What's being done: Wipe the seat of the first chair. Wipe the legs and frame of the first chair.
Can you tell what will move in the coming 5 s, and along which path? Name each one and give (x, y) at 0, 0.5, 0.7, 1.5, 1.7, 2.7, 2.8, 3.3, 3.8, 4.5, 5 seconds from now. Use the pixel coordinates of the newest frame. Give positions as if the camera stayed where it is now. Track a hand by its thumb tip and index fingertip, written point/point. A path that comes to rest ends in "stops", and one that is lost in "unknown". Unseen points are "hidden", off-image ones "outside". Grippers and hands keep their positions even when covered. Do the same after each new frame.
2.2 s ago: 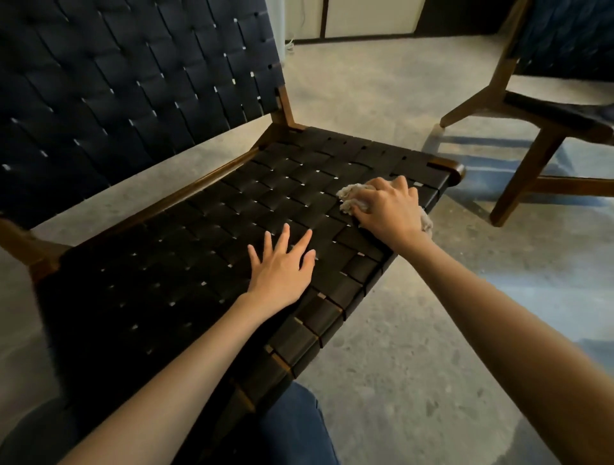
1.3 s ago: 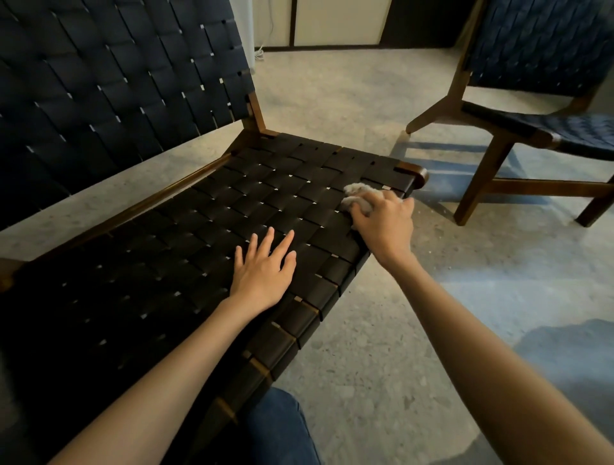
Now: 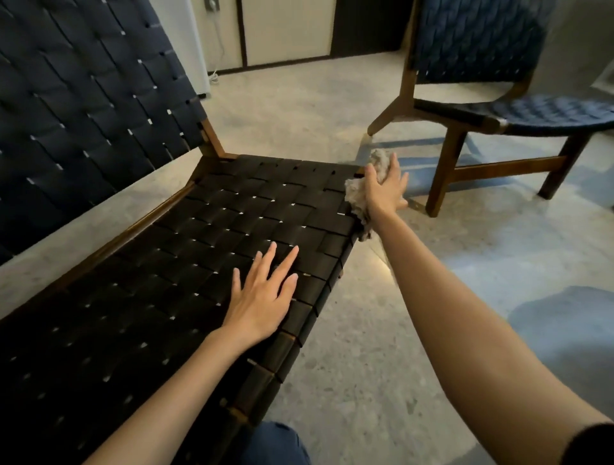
gray fluffy cleaning cloth: (367, 190) (356, 208) (341, 232) (217, 437) outside outside outside outside outside outside outside
left hand: (294, 273)/(296, 245) (293, 270)/(296, 244) (284, 286)/(288, 257) (159, 407)/(167, 353) (136, 404)/(142, 359) outside/(81, 430) outside/(64, 443) outside outside outside outside
right hand: (371, 168)/(391, 156) (358, 195)/(369, 182) (343, 221)/(352, 205) (210, 423)/(228, 374) outside/(172, 438) outside outside outside outside outside outside

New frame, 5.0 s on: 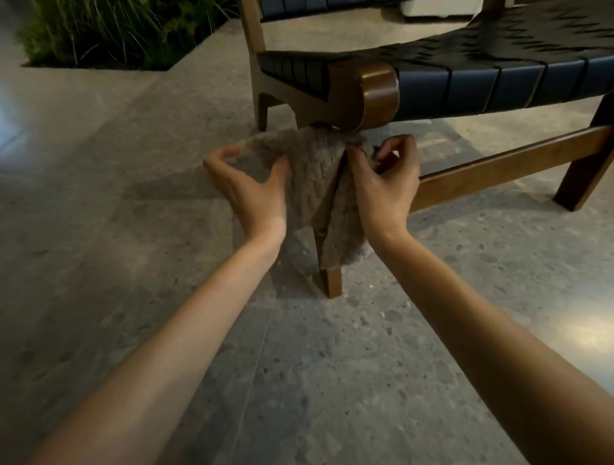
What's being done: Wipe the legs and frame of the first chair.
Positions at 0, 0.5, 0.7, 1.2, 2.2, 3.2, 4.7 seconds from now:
gray fluffy cleaning cloth: (321, 187) (328, 188) (332, 200) (341, 282) (333, 184) (338, 267) (400, 213)
left hand: (283, 160)/(243, 151) (322, 152)/(301, 131) (329, 174)/(308, 155) (337, 267)/(319, 249) (324, 157)/(294, 136) (335, 264)/(316, 238) (371, 204)/(357, 197)
right hand: (355, 146)/(376, 154) (345, 149)/(341, 136) (346, 176)/(346, 155) (347, 263)/(345, 253) (346, 159)/(343, 147) (342, 274)/(344, 248) (433, 175)/(409, 169)

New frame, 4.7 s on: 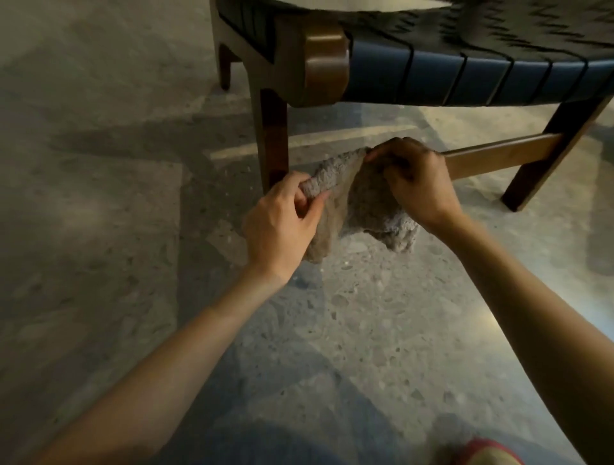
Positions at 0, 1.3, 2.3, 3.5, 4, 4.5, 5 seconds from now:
gray fluffy cleaning cloth: (353, 201) (378, 179) (526, 149) (386, 176) (360, 181) (491, 224) hidden
left hand: (324, 188)/(311, 180) (350, 181)/(352, 162) (501, 165)/(517, 130) (336, 186)/(342, 160) (327, 191)/(343, 178) (473, 235)/(477, 196) unknown
right hand: (391, 164)/(368, 155) (359, 198)/(365, 162) (513, 165)/(523, 132) (364, 190)/(369, 170) (371, 204)/(363, 172) (496, 226)/(483, 196) unknown

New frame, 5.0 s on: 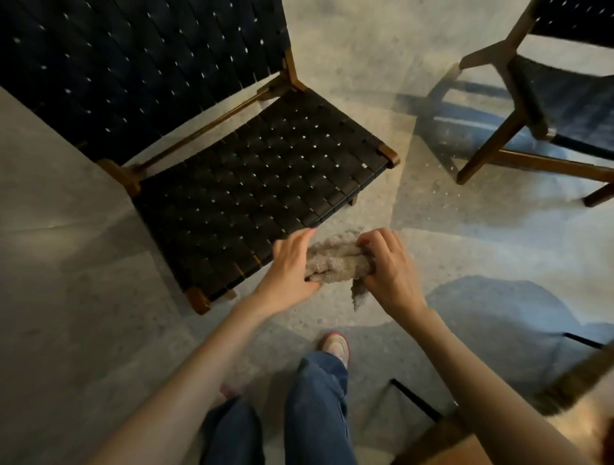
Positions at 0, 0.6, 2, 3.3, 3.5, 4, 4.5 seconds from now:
gray fluffy cleaning cloth: (339, 263) (436, 202) (486, 150) (366, 175) (364, 166) (360, 156) (359, 172)
left hand: (320, 280)/(314, 224) (448, 174)/(413, 179) (474, 159)/(456, 163) (355, 185)/(350, 183) (355, 172)/(351, 173) (357, 158)/(348, 157) (358, 174)/(350, 172)
right hand: (357, 263)/(358, 243) (441, 210)/(459, 168) (484, 127)/(475, 130) (374, 157)/(370, 157) (371, 147)/(370, 145) (365, 152)/(359, 145) (362, 171)/(360, 167)

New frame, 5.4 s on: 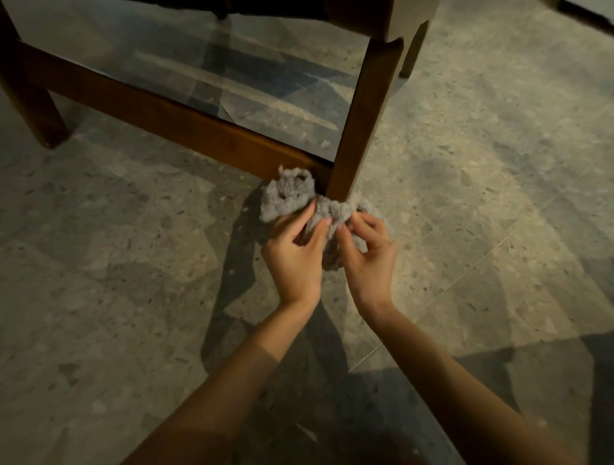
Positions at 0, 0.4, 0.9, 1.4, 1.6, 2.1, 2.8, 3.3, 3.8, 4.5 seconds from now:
gray fluffy cleaning cloth: (324, 213) (322, 247) (336, 206) (321, 242) (335, 210) (391, 61) (326, 243) (313, 272) (367, 318) hidden
left hand: (327, 222)/(309, 198) (317, 251)/(303, 232) (327, 219)/(318, 203) (317, 253)/(309, 244) (321, 223)/(313, 214) (356, 84)/(347, 66) (312, 250)/(306, 238) (304, 269)/(302, 261) (365, 289)/(350, 283) unknown
right hand: (341, 229)/(341, 215) (327, 256)/(325, 241) (343, 214)/(366, 174) (330, 256)/(344, 218) (337, 227)/(358, 189) (400, 71)/(439, 18) (329, 247)/(323, 237) (325, 265)/(328, 258) (392, 288)/(389, 267) unknown

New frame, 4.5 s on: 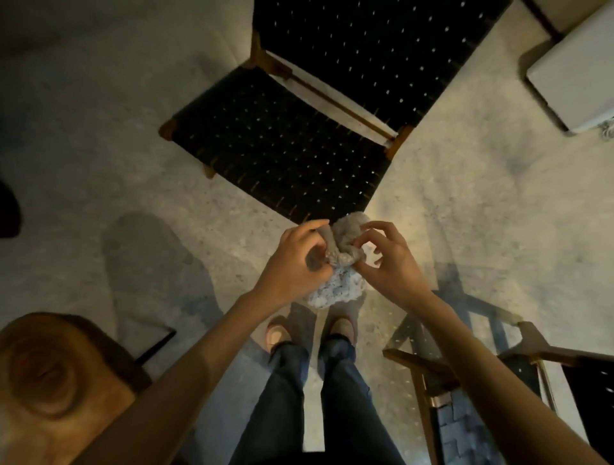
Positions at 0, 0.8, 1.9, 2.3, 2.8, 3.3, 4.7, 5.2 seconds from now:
gray fluffy cleaning cloth: (341, 261) (170, 58) outside outside outside outside outside outside
left hand: (333, 263)/(330, 251) (137, 49)/(118, 35) outside outside outside outside outside outside
right hand: (350, 259)/(352, 246) (187, 56)/(200, 43) outside outside outside outside outside outside

